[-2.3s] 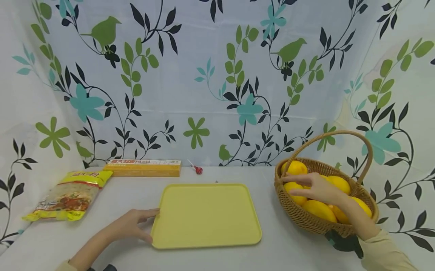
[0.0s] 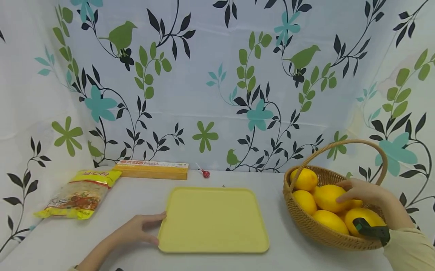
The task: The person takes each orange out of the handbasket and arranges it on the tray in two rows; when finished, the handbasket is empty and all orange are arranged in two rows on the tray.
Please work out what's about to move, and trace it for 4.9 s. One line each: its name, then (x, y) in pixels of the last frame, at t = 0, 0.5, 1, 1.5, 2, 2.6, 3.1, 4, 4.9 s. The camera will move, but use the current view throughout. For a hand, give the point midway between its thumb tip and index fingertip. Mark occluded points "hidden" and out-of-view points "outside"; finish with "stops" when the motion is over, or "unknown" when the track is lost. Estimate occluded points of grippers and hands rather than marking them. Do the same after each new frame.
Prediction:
yellow-orange citrus fruit: hidden (328, 195) (329, 188) (330, 178) (292, 182) (245, 176) (224, 174) (198, 180) (185, 187)

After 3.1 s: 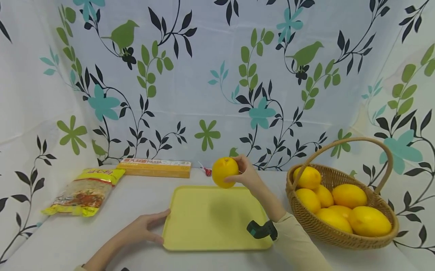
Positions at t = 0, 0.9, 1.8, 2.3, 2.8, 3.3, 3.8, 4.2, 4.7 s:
yellow-orange citrus fruit: (226, 172) (200, 178) (187, 185) stops
right hand: (225, 169) (198, 172) (186, 179) (185, 179) (183, 179) (181, 180) (186, 178) (188, 178) (200, 174)

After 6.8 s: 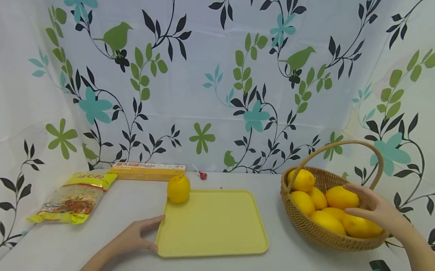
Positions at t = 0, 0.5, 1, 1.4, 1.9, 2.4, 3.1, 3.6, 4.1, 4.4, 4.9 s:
yellow-orange citrus fruit: (361, 224) (361, 224) (361, 224) (359, 221) (358, 215) (356, 208) (316, 196) (270, 189) (240, 182) (230, 179) (220, 181)
right hand: (341, 193) (345, 206) (348, 216) (356, 210) unknown

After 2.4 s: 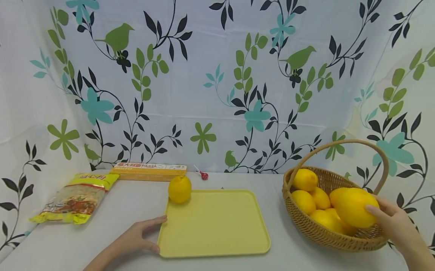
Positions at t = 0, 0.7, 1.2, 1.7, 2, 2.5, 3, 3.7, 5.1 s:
yellow-orange citrus fruit: (358, 208) (318, 196) (271, 189) (241, 182) (231, 179) (220, 181) (211, 187) (209, 189) (202, 190)
right hand: (360, 198) (320, 187) (271, 180) (242, 176) (231, 174) (221, 176) (211, 182) (208, 186) (202, 187)

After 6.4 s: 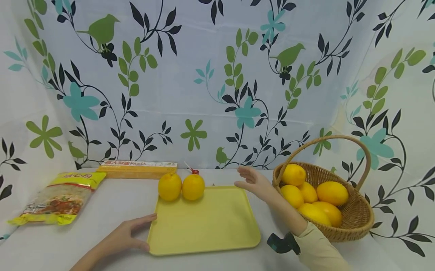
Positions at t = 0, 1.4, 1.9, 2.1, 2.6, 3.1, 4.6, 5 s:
yellow-orange citrus fruit: (293, 175) (293, 175) (292, 176) (293, 176) (292, 175) (299, 166) (315, 165) (319, 170)
right hand: (233, 174) (295, 154) (286, 160) (284, 164) (286, 170) (296, 158) (315, 153) (319, 157)

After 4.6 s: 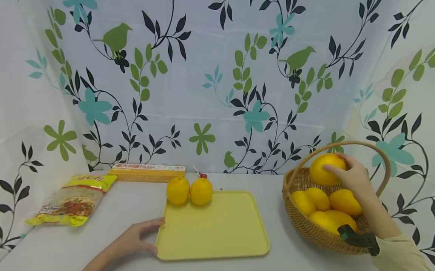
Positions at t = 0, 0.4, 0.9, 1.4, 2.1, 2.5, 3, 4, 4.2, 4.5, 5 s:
yellow-orange citrus fruit: (328, 170) (332, 175) (308, 176) (259, 184) (228, 190) (227, 192) (225, 194) (224, 191) stops
right hand: (327, 157) (331, 162) (306, 168) (256, 176) (225, 182) (223, 184) (221, 185) (224, 183) (226, 182) (231, 182) (243, 183)

